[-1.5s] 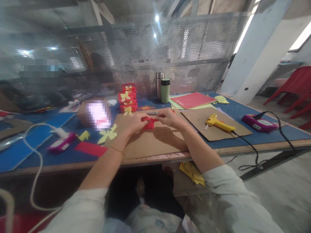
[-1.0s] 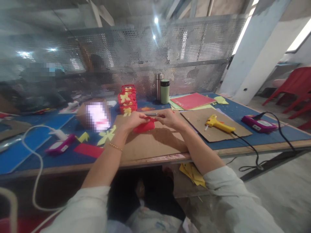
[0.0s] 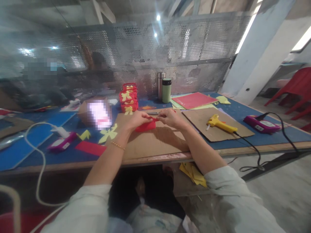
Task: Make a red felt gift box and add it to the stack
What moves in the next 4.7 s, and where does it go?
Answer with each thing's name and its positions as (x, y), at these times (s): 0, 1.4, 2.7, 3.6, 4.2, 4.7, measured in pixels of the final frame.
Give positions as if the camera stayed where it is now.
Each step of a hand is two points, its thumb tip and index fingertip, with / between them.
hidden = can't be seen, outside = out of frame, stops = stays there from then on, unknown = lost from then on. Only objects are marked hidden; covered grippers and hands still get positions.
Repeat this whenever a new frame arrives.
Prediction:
red felt box: (147, 125) (150, 118) (150, 127) stops
left hand: (154, 122)/(151, 122) (153, 107)/(150, 110) (152, 112)/(148, 117) unknown
right hand: (156, 118)/(160, 123) (154, 108)/(154, 107) (152, 114)/(150, 116) (156, 110)/(153, 112) (151, 113)/(156, 118) (152, 115)/(158, 118)

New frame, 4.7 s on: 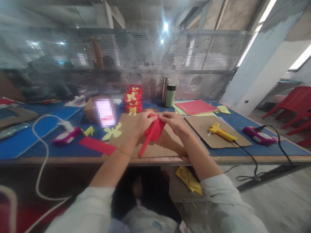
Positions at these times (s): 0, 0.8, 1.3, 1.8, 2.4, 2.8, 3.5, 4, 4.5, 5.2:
red felt box: (155, 128) (155, 128) (156, 128) (158, 126) (161, 124) (161, 124) (161, 122) (161, 122) (151, 116) (154, 120)
left hand: (156, 118)/(155, 121) (160, 120)/(157, 122) (158, 121)/(155, 123) (160, 124)/(157, 125) (160, 126)/(159, 128) (160, 127)/(159, 128) (160, 128)/(159, 127) (160, 129)/(158, 126) (156, 117)/(155, 115) (151, 106)/(153, 114)
right hand: (157, 117)/(162, 121) (157, 116)/(162, 120) (158, 115)/(160, 122) (158, 116)/(162, 120) (162, 113)/(167, 117) (162, 113)/(167, 118) (162, 113)/(167, 117) (162, 112)/(167, 118) (153, 125)/(148, 117) (158, 118)/(158, 121)

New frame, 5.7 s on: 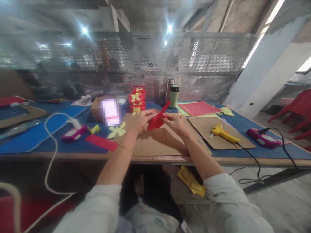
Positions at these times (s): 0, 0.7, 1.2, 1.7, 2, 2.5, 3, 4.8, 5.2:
red and yellow scissors: (174, 119) (174, 119) (174, 119) (174, 119) (174, 119) (174, 119) (174, 119) hidden (172, 113)
left hand: (157, 115)/(157, 115) (158, 116)/(161, 118) (161, 120)/(162, 122) (157, 114)/(160, 111) (157, 115)/(161, 113) (156, 116)/(162, 115) (156, 113)/(159, 112) (154, 116)/(157, 117) (152, 117)/(153, 117)
right hand: (160, 119)/(161, 122) (161, 117)/(162, 121) (161, 118)/(159, 121) (165, 111)/(161, 109) (162, 116)/(160, 112) (161, 118)/(158, 117) (162, 116)/(160, 117) unknown

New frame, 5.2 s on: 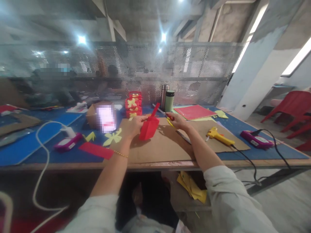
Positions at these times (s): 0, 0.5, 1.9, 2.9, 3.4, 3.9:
red felt box: (149, 127) (147, 128) (150, 121) (149, 118) (149, 119) (150, 121)
red and yellow scissors: (168, 118) (172, 123) (167, 127) (173, 129) stops
left hand: (149, 122)/(150, 123) (148, 122)/(149, 123) (146, 115)/(151, 115) (143, 115)/(147, 114) unknown
right hand: (167, 122)/(164, 116) (166, 127)/(165, 121) (168, 128)/(167, 127) unknown

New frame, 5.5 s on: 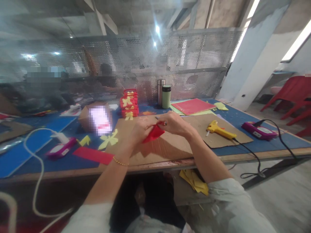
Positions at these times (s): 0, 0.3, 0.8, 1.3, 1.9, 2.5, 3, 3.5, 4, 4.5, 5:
red felt box: (155, 133) (154, 132) (155, 128) (150, 123) (151, 123) (153, 127) stops
yellow hot glue gun: (220, 131) (220, 131) (217, 129) (214, 128) (183, 129) (173, 131) stops
left hand: (154, 125)/(154, 132) (154, 125)/(154, 134) (152, 122)/(155, 126) (148, 119)/(151, 120) (148, 119)/(151, 120) (151, 121)/(156, 122) (153, 122)/(157, 124) (153, 122)/(157, 124) stops
right hand: (159, 123)/(159, 128) (160, 124)/(159, 127) (200, 116)/(195, 116) (212, 131)/(216, 132) (190, 140)/(179, 129) (181, 141)/(173, 134) stops

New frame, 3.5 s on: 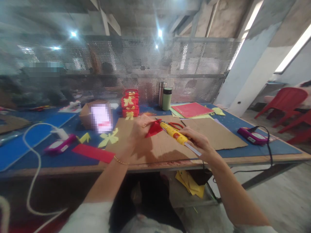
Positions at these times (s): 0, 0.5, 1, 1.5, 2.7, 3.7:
yellow hot glue gun: (174, 133) (175, 133) (174, 133) (173, 133) (212, 131) hidden
right hand: (183, 143)/(173, 135) (184, 142)/(175, 137) (182, 140)/(175, 136) (183, 142)/(174, 136) (212, 132)/(213, 135) (182, 113)/(180, 117)

